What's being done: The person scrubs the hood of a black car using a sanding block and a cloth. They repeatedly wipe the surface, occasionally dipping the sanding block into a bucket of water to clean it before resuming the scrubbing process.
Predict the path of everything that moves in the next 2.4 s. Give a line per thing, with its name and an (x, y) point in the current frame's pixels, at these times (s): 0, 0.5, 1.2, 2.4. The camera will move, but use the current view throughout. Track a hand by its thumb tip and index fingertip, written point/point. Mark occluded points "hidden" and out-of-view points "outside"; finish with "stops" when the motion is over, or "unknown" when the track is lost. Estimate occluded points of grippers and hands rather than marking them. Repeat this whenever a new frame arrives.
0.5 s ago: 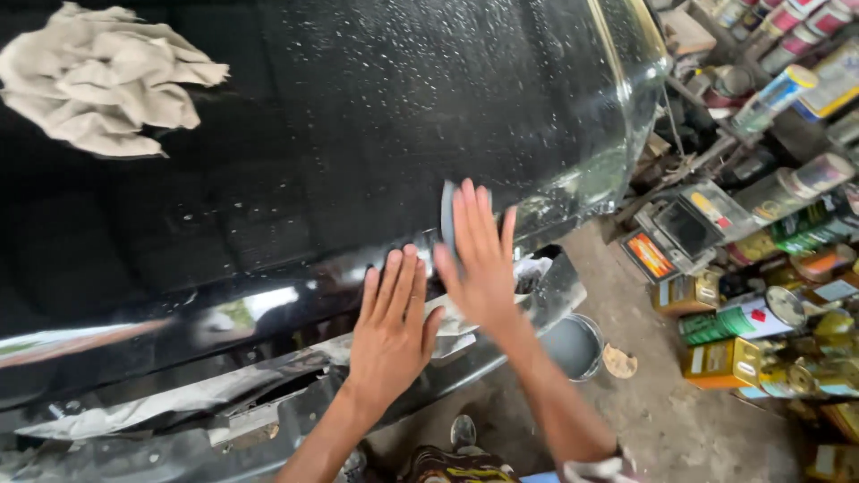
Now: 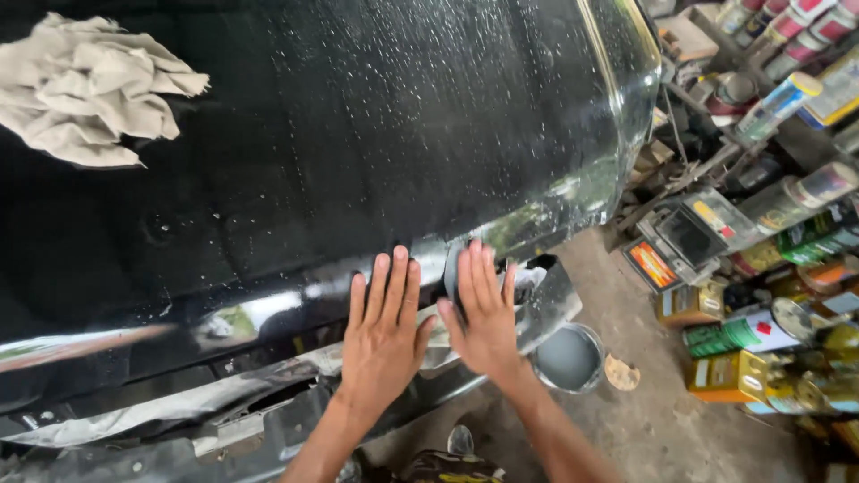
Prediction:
gray sanding block: (459, 272) (476, 214) (519, 203) (574, 232)
left hand: (434, 317)/(412, 263) (439, 314)/(416, 265) (458, 305)/(428, 261) (459, 305)/(428, 263)
right hand: (443, 287)/(468, 237) (457, 249)/(484, 197) (508, 238)/(529, 187) (555, 237)/(581, 189)

